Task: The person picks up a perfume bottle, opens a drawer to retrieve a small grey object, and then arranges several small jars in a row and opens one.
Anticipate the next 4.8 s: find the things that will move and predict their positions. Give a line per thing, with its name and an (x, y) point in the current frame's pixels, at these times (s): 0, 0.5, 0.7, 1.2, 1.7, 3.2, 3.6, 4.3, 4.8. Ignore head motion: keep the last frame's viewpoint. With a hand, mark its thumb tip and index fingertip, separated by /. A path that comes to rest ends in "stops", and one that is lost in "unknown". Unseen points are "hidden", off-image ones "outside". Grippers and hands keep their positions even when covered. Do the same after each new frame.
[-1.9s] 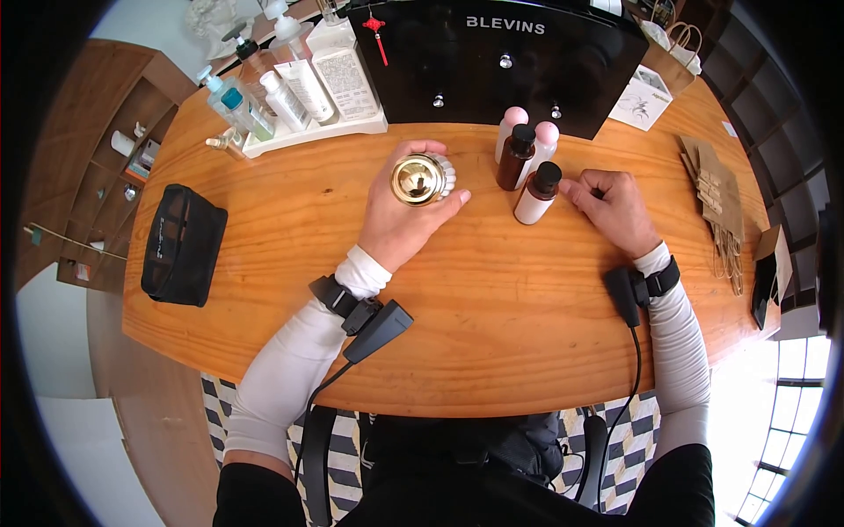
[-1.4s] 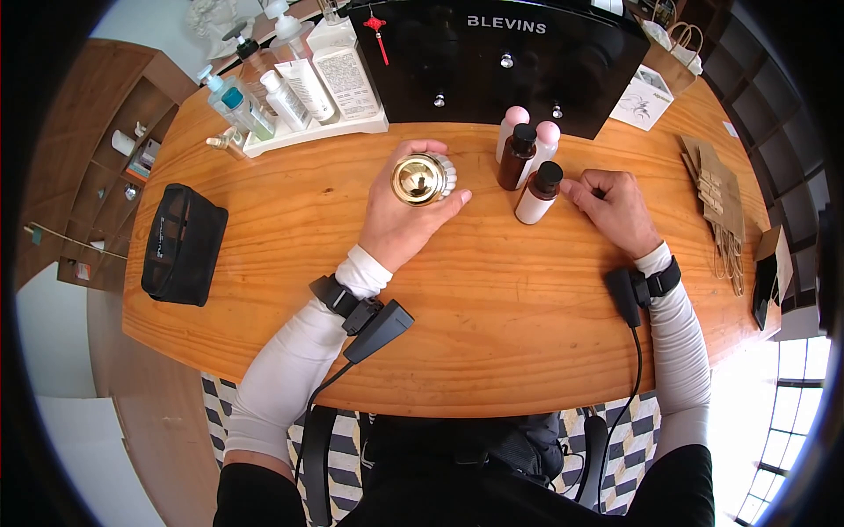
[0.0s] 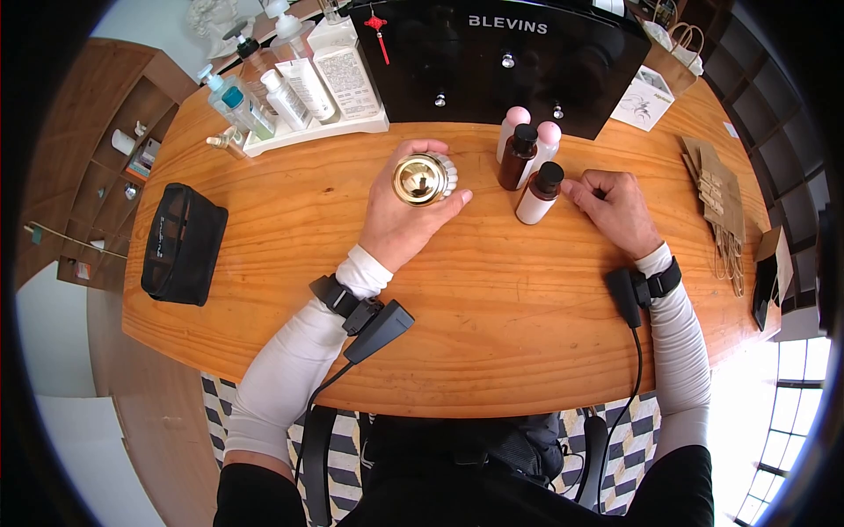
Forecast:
ribbed perfume bottle with gold cap: (427, 178) (427, 178) (427, 178) (428, 178) (428, 177) (428, 178) (429, 165) (479, 177) (531, 168)
left hand: (468, 193)/(447, 154) (468, 194)/(447, 153) (469, 194)/(448, 153) (467, 193)/(448, 153) (468, 194)/(448, 153) (468, 194)/(448, 153) (469, 189)/(441, 151) (498, 222)/(473, 183) (474, 185)/(474, 161)

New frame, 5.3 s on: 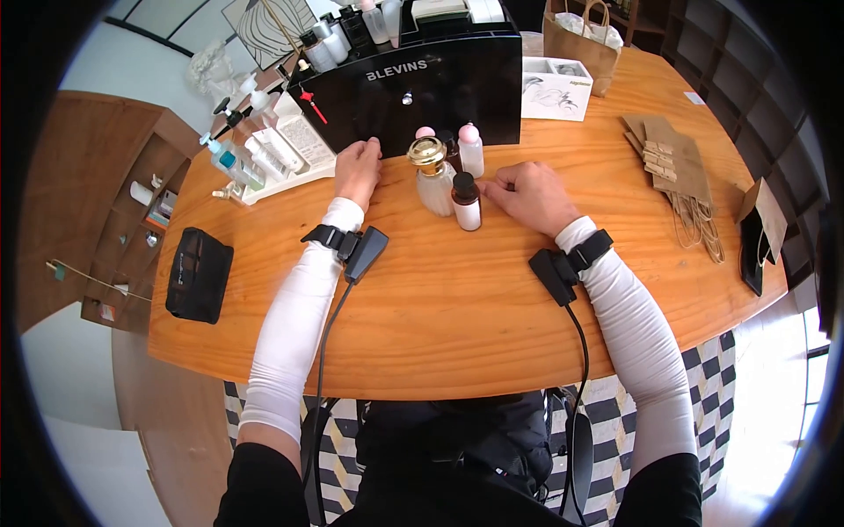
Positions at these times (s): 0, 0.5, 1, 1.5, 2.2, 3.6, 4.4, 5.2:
black drawer with crystal knob: (374, 134) (365, 165) (363, 207) stops
small gold jar with dark lid: hidden (379, 189) (379, 189) (379, 189) (379, 189) hidden hidden (369, 168)
left hand: (377, 137)/(381, 156) (364, 189)/(365, 214) (360, 247)/(351, 265) (389, 167)/(359, 169) (379, 157)/(363, 159) (377, 188)/(377, 175) (384, 181)/(393, 173) (369, 167)/(361, 159)

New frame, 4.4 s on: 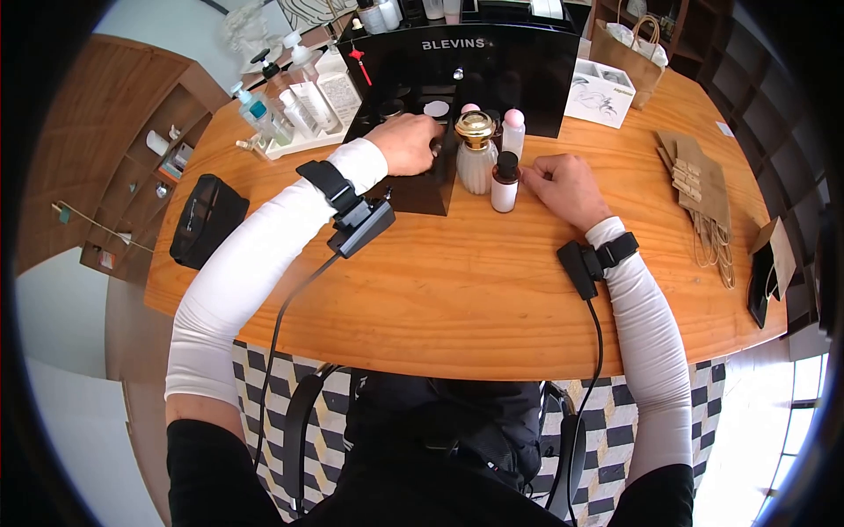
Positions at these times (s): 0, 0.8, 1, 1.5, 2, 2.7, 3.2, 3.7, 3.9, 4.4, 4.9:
ribbed perfume bottle with gold cap: (476, 157) (476, 157) (476, 157) (476, 157) (476, 157) (476, 157) (476, 157) (476, 157) (477, 155) (389, 153) (389, 156)
black drawer with crystal knob: (405, 182) (405, 182) (405, 182) (405, 182) (405, 182) (402, 145) (414, 110) stops
small gold jar with dark lid: hidden hidden hidden (372, 159) (377, 148) (384, 131) hidden hidden hidden hidden hidden
left hand: (423, 150)/(432, 144) (407, 135)/(400, 127) (409, 146)/(397, 139) (392, 156)/(383, 135) (405, 147)/(394, 142) (401, 194)/(408, 189) (418, 159)/(417, 125) (453, 163)/(444, 132) (482, 188)/(465, 142) (413, 177)/(388, 142) (413, 181)/(397, 151)

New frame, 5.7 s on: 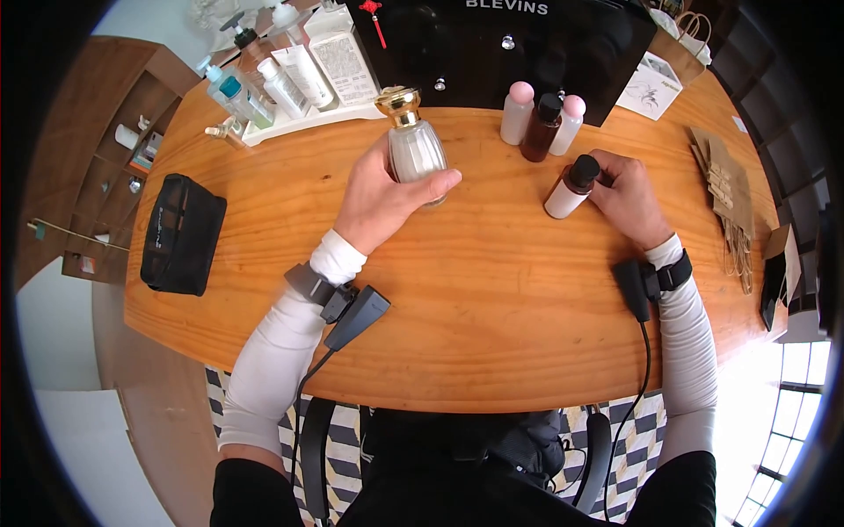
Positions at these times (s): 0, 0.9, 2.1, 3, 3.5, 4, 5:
ribbed perfume bottle with gold cap: (414, 148) (375, 136) (423, 149) (425, 146) stops
left hand: (459, 174)/(432, 154) (411, 154)/(391, 129) (457, 191)/(434, 132) (463, 185)/(440, 143) (466, 189)/(442, 145) stops

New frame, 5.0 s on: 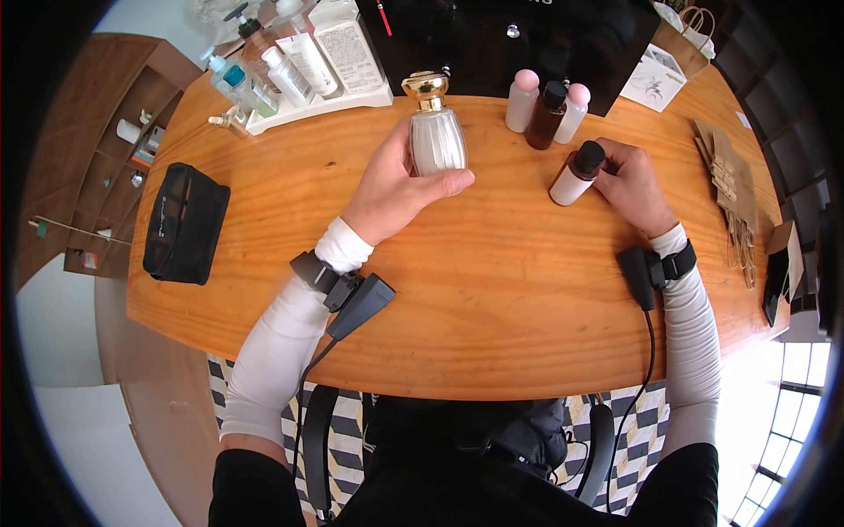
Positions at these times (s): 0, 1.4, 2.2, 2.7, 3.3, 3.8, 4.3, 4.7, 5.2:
ribbed perfume bottle with gold cap: (437, 133) (436, 132) (435, 131) (435, 131) (431, 143) (431, 142) (419, 129) (437, 143) (429, 132)
left hand: (471, 175)/(448, 132) (470, 174)/(448, 131) (471, 175)/(448, 132) (472, 175)/(449, 132) (464, 186)/(442, 124) (463, 179)/(436, 122) (457, 161)/(432, 131) (467, 175)/(443, 138) (464, 166)/(444, 144)

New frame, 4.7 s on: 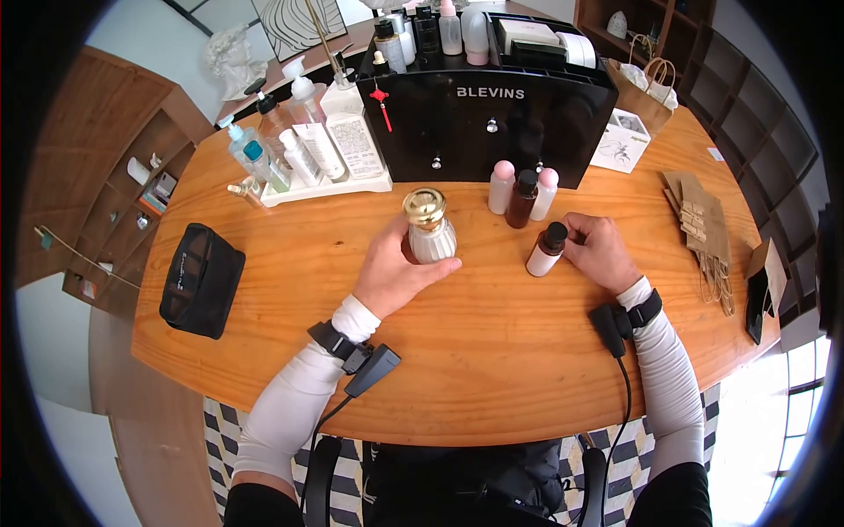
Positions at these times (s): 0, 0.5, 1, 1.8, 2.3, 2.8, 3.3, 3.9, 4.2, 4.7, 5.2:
brown bottle with white label: (546, 250) (546, 250) (547, 250) (547, 250) (548, 250) (547, 249) (548, 249) (547, 249) (547, 250) (544, 250) (574, 221)
right hand: (558, 240)/(563, 238) (559, 240)/(563, 238) (560, 240)/(563, 239) (561, 240)/(564, 239) (560, 240)/(565, 239) (559, 241)/(563, 238) (559, 240)/(565, 239) (559, 241)/(564, 239) (559, 240)/(564, 239) (582, 210)/(570, 197) (558, 231)/(564, 210)

